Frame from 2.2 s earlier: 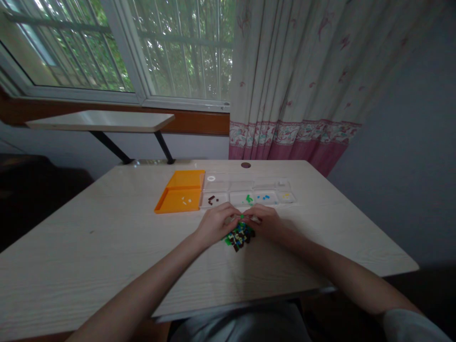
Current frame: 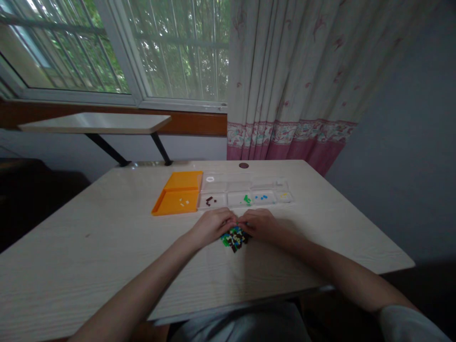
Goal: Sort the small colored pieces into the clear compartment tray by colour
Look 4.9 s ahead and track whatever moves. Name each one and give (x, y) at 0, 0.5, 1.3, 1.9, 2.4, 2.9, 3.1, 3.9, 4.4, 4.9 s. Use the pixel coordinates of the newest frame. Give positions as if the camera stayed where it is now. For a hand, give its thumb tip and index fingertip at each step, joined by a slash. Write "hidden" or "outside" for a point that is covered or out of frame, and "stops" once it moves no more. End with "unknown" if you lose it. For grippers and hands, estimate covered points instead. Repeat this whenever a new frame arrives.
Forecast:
small green piece: (237, 223) (253, 202) (251, 197) hidden hidden hidden hidden hidden hidden hidden
small blue piece: hidden hidden hidden hidden (239, 218) (239, 217) (240, 216) (256, 202) (263, 194) hidden
bright green piece: hidden hidden hidden hidden hidden hidden hidden (223, 233) (223, 229) (232, 217)
left hand: (235, 224)/(234, 225) (220, 221)/(220, 223) (221, 227)/(219, 228) (229, 221)/(231, 220) (238, 218)/(237, 220) (239, 219)/(236, 221) (237, 219)/(235, 218) (216, 233)/(218, 236) (221, 229)/(217, 234) (229, 216)/(225, 223)
right hand: (241, 226)/(239, 225) (255, 206)/(252, 206) (255, 197)/(253, 196) (246, 214)/(244, 214) (242, 220)/(242, 219) (242, 221)/(240, 219) (243, 219)/(242, 218) (258, 205)/(256, 203) (265, 196)/(264, 193) (256, 206)/(253, 203)

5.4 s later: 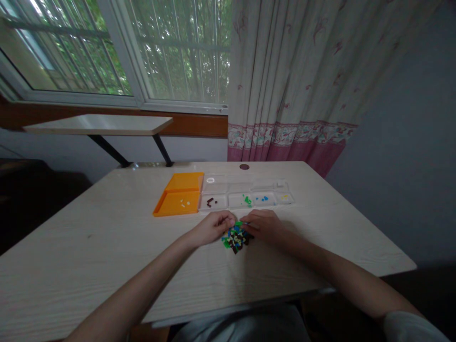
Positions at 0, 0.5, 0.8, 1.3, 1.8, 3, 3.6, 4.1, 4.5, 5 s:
bright green piece: (239, 224) (253, 205) (256, 201) (252, 195) hidden hidden hidden hidden hidden hidden
small brown piece: hidden hidden hidden hidden (232, 221) (237, 220) (225, 209) (215, 201) hidden hidden
left hand: (237, 222)/(232, 228) (224, 226)/(223, 228) (221, 232)/(223, 231) (219, 230)/(221, 233) (230, 222)/(228, 224) (236, 221)/(237, 222) (221, 211)/(223, 210) (211, 201)/(211, 201) (219, 209)/(222, 209) (239, 225)/(241, 224)
right hand: (244, 228)/(243, 224) (256, 208)/(253, 206) (258, 204)/(256, 201) (255, 199)/(254, 195) (246, 212)/(245, 211) (242, 223)/(241, 221) (252, 222)/(248, 221) (252, 223)/(249, 223) (251, 221)/(248, 220) (244, 226)/(242, 226)

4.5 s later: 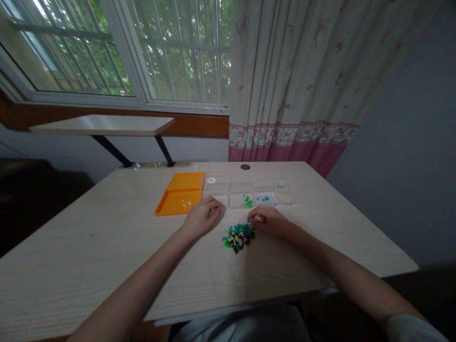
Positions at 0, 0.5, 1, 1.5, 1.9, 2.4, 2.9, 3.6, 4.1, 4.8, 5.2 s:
small blue piece: hidden (241, 224) (239, 220) (246, 214) (254, 204) (260, 197) hidden hidden hidden hidden hidden
small blue piece: hidden hidden hidden hidden hidden hidden hidden (242, 221) (249, 211) (251, 209) (258, 200)
left hand: (220, 209)/(224, 209) (240, 225)/(242, 224) (235, 222)/(239, 221) (231, 218)/(235, 219) (228, 224)/(234, 226) (229, 227)/(235, 228) (231, 222)/(233, 224) (237, 225)/(237, 224) (231, 234)/(226, 234) (228, 229)/(231, 233) (227, 232)/(231, 234)
right hand: (252, 221)/(249, 220) (245, 226)/(243, 226) (243, 224)/(243, 222) (248, 217)/(247, 215) (256, 208)/(254, 206) (262, 199)/(260, 197) (259, 203)/(256, 202) (247, 222)/(246, 222) (251, 214)/(250, 213) (254, 211)/(252, 211) (261, 203)/(258, 203)

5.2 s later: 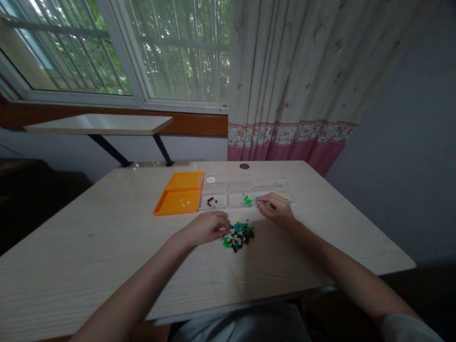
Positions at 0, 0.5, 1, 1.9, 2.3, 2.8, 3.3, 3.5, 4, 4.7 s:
small blue piece: (257, 199) (265, 192) hidden hidden hidden hidden hidden hidden hidden hidden
small blue piece: hidden (232, 223) (238, 223) (258, 199) (262, 193) (263, 195) hidden hidden hidden hidden
small yellow piece: hidden hidden hidden hidden hidden hidden (239, 223) (238, 223) (239, 221) (255, 206)
left hand: (226, 232)/(230, 233) (226, 223)/(229, 224) (234, 223)/(235, 224) (227, 231)/(225, 231) (225, 228)/(227, 228) (223, 227)/(226, 229) (230, 223)/(231, 226) (235, 223)/(235, 224) (235, 223)/(235, 223) (229, 225)/(230, 226)
right hand: (260, 202)/(257, 202) (267, 194)/(263, 191) (240, 226)/(241, 225) (260, 203)/(258, 204) (265, 195)/(264, 197) (264, 195)/(263, 197) (245, 224)/(244, 224) (242, 228)/(239, 225) (244, 223)/(242, 224) (257, 207)/(254, 208)

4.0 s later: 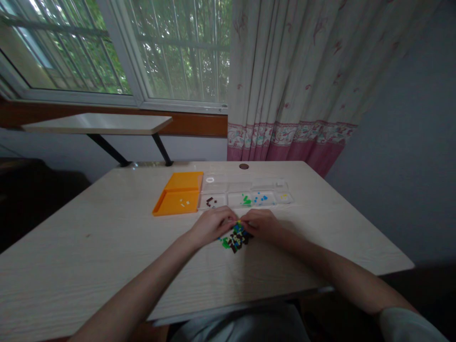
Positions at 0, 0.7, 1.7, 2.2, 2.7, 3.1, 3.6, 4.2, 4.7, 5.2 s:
small yellow piece: (239, 221) (254, 206) (271, 198) hidden hidden hidden hidden hidden hidden hidden
small blue piece: hidden hidden hidden (240, 221) (241, 223) (257, 202) (266, 194) hidden hidden hidden
small brown piece: hidden hidden hidden hidden hidden hidden hidden (231, 226) (228, 211) (221, 202)
left hand: (234, 223)/(234, 223) (228, 225)/(230, 226) (227, 226)/(228, 226) (236, 221)/(237, 223) (237, 224)/(238, 224) (230, 228)/(231, 226) (229, 226)/(230, 227) (229, 226)/(231, 227) (223, 214)/(225, 211) (214, 201)/(215, 196)
right hand: (244, 224)/(242, 224) (257, 207)/(253, 208) (273, 199)/(270, 200) (246, 223)/(244, 221) (246, 224)/(245, 224) (260, 206)/(258, 207) (268, 196)/(266, 197) (259, 209)/(257, 209) (251, 221)/(247, 220) (251, 219)/(248, 220)

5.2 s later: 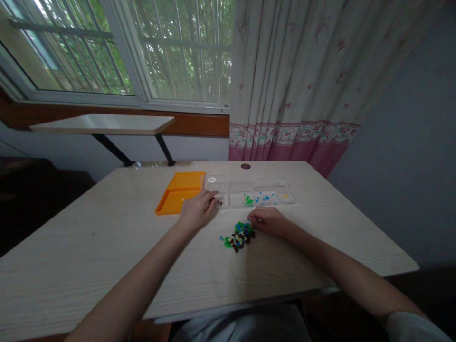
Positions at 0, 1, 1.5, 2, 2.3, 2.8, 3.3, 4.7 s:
small blue piece: hidden (242, 221) (253, 207) (254, 207) (256, 204) (268, 193) (267, 194) hidden
small yellow piece: hidden hidden hidden hidden hidden hidden (237, 220) (259, 208)
left hand: (216, 201)/(218, 196) (239, 224)/(240, 224) (233, 223)/(240, 222) (229, 225)/(234, 225) (231, 225)/(234, 225) (230, 227)/(233, 228) (234, 220)/(235, 221) (231, 225)/(232, 226)
right hand: (253, 219)/(250, 220) (246, 223)/(244, 222) (256, 209)/(253, 208) (257, 208)/(255, 207) (258, 207)/(256, 205) (271, 195)/(269, 194) (271, 195)/(268, 192) (261, 207)/(260, 207)

